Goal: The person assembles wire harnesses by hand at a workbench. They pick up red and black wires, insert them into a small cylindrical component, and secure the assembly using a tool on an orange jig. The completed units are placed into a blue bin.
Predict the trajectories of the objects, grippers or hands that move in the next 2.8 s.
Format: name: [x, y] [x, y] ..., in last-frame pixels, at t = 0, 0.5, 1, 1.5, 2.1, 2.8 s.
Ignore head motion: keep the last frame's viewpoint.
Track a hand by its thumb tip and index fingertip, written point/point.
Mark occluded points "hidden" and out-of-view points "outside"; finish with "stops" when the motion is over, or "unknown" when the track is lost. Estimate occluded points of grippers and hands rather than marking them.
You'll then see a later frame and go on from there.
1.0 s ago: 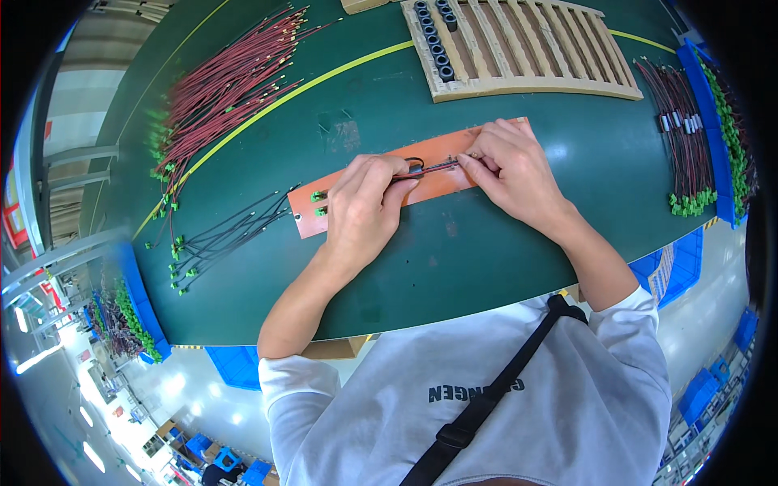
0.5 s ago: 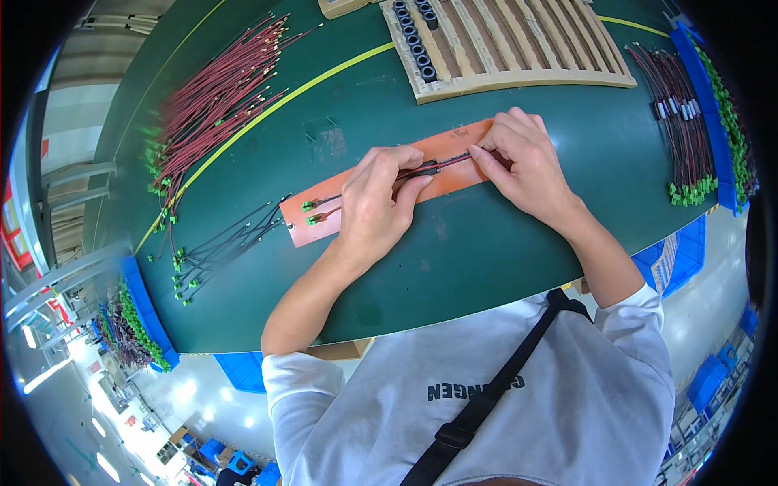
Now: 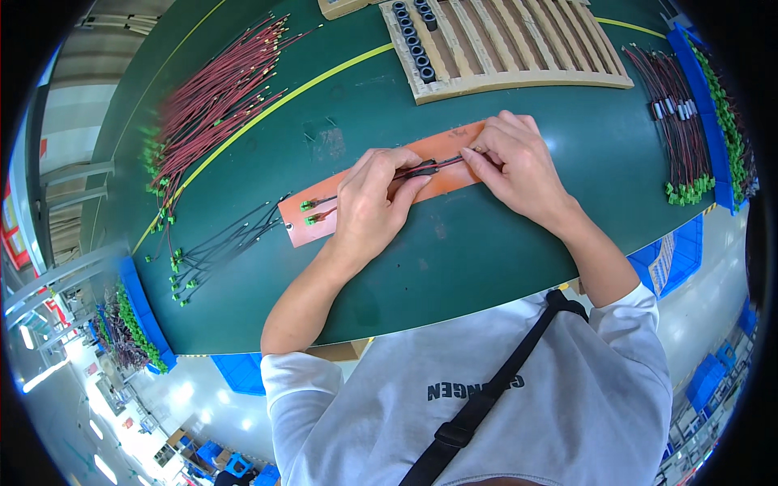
left hand: [422, 177]/[414, 158] [416, 180]/[408, 165] [390, 185]/[396, 162] [387, 177]/[387, 167] [400, 179]/[391, 181] [409, 180]/[405, 168]
right hand: [472, 153]/[487, 157] [460, 156]/[473, 156] [444, 156]/[464, 162] [444, 158]/[464, 163] [445, 159]/[464, 162] [471, 155]/[480, 155]

